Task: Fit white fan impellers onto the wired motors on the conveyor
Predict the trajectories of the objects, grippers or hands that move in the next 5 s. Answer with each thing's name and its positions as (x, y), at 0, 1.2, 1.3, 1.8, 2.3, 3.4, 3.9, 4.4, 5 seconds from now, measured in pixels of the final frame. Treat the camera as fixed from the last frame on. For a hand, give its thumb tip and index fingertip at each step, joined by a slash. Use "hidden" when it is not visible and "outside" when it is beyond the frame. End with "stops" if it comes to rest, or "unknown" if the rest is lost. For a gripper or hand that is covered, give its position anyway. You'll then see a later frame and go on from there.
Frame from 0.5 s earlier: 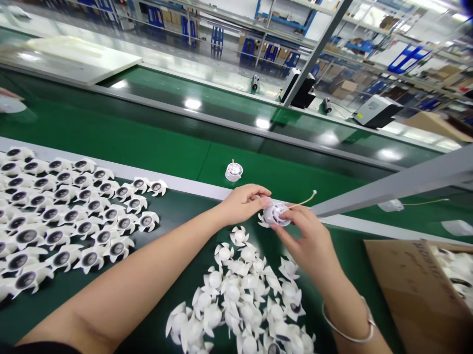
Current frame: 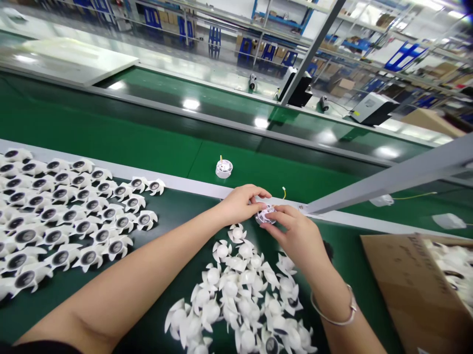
white motor with yellow wire: (266, 214) (290, 190) stops
white motor with yellow wire: (381, 201) (381, 201) (381, 201) (381, 201) (381, 201) (381, 201) (381, 201) (381, 201) (265, 173)
white fan impeller: (236, 233) (253, 227) (256, 223) (257, 231) (257, 233) (261, 224) (261, 221) (262, 219) (260, 217)
left hand: (266, 207)/(270, 199) (251, 233)/(258, 227) (256, 230)/(261, 224) (261, 211)/(246, 218) (257, 232)/(258, 227) (259, 229)/(263, 218) (259, 227)/(263, 216) (259, 225)/(263, 214) (258, 225)/(263, 212)
right hand: (266, 221)/(266, 218) (311, 258)/(307, 259) (308, 256)/(304, 257) (310, 253)/(305, 263) (267, 233)/(265, 240) (341, 217)/(344, 216) unknown

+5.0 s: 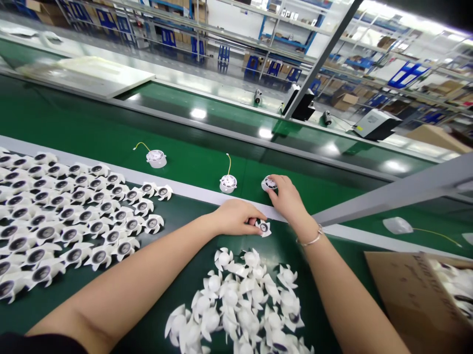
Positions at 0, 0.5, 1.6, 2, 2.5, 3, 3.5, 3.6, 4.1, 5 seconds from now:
white motor with yellow wire: (269, 184) (267, 228) (252, 188) stops
white motor with yellow wire: (398, 225) (398, 225) (398, 225) (398, 225) (398, 225) (398, 225) (391, 228) (391, 228) (388, 229) (264, 232)
white fan impeller: hidden hidden (257, 251) (250, 240) (257, 235) (254, 233) (257, 235) (256, 233) (260, 233) hidden
left hand: (261, 235)/(267, 222) (266, 218)/(261, 216) (259, 259)/(262, 247) (259, 235)/(263, 227) (256, 248)/(265, 233) (253, 245)/(259, 236) (254, 245)/(265, 232) (254, 245)/(265, 231) (265, 240)/(270, 217) (265, 223)/(262, 214)
right hand: (271, 191)/(269, 181) (273, 237)/(269, 233) (318, 271)/(314, 271) (308, 268)/(305, 272) (293, 251)/(291, 258) (260, 234)/(259, 239) (322, 243)/(320, 240) (349, 235)/(358, 233) (369, 225)/(392, 223) (260, 240)/(260, 236)

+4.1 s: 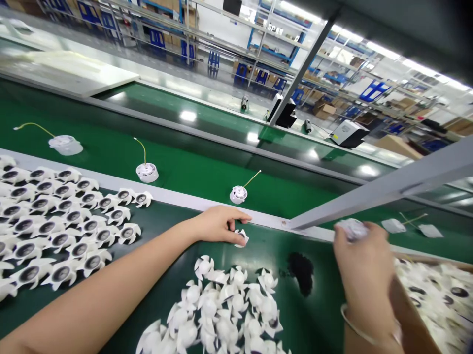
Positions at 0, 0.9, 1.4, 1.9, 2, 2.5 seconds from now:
white motor with yellow wire: (353, 230) (239, 238) (280, 203) stops
white fan impeller: hidden hidden (215, 261) (239, 234) (247, 237) (243, 228)
left hand: (245, 245)/(251, 222) (245, 229)/(244, 219) (213, 264)/(233, 236) (241, 239)/(252, 241) (245, 237)/(254, 245) (239, 241)/(250, 234)
right hand: (339, 226)/(358, 224) (240, 245)/(241, 242) (306, 257)/(308, 247) (290, 275)/(287, 275) (290, 274)/(286, 274) (289, 270)/(288, 279)

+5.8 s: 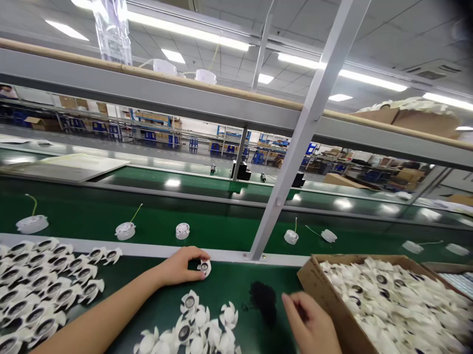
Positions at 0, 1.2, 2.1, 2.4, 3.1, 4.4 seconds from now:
white motor with yellow wire: (291, 236) (213, 254) (197, 264) (180, 236) stops
white fan impeller: (190, 302) (190, 302) (190, 302) (191, 304) (202, 285) (208, 274)
left hand: (202, 276)/(209, 258) (201, 244)/(203, 246) (204, 262)/(198, 261) (190, 301)/(200, 279) (203, 286)/(205, 272) (203, 286)/(211, 272)
right hand: (280, 280)/(285, 298) (230, 265)/(235, 259) (210, 270)/(206, 269) (234, 265)/(232, 258) (247, 302)/(244, 310) (210, 282)/(210, 284)

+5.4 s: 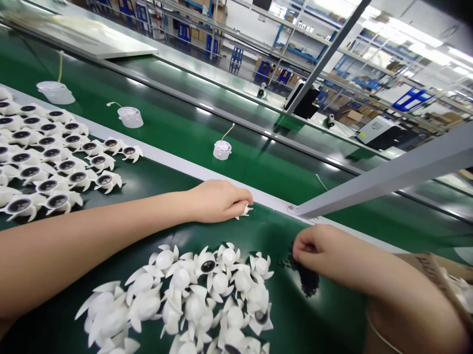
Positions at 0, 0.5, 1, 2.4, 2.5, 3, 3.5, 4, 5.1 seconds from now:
white motor with yellow wire: (389, 215) (389, 215) (389, 215) (389, 215) (389, 215) (389, 215) (389, 215) (286, 172) (225, 193)
white fan impeller: (245, 209) (237, 207) (219, 171) (242, 179) (250, 190) (262, 200) (260, 199) (238, 185) hidden
left hand: (244, 204)/(251, 205) (233, 198)/(238, 203) (232, 198)/(228, 199) (244, 167)/(248, 166) (254, 174)/(262, 178) (272, 195)/(261, 195) (269, 192)/(257, 193) (245, 198)/(247, 186) (232, 183)/(232, 183)
right hand: (301, 258)/(310, 270) (295, 261)/(293, 261) (299, 260)/(303, 262) (277, 224)/(277, 230) (276, 211)/(273, 215) (273, 204)/(270, 209) (271, 208)/(261, 203) (285, 180)/(280, 161) (232, 198)/(228, 194)

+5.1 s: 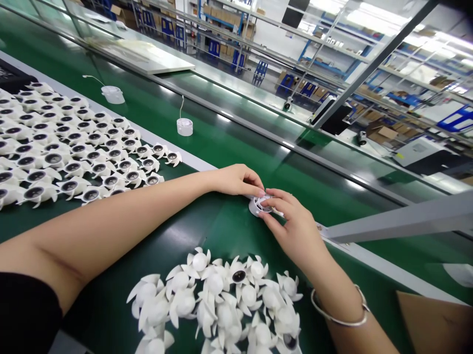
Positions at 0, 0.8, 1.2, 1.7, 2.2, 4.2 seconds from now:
white motor with yellow wire: (260, 206) (263, 211) (273, 192) stops
white fan impeller: hidden hidden hidden hidden (254, 233) (266, 217)
left hand: (265, 196)/(262, 195) (267, 203)/(260, 192) (269, 261)/(245, 231) (258, 245)/(242, 235) (250, 253)/(264, 231) (272, 235)/(277, 203)
right hand: (264, 211)/(260, 206) (263, 220)/(264, 217) (291, 212)/(298, 188) (272, 232)/(269, 240) (276, 228)/(276, 234) unknown

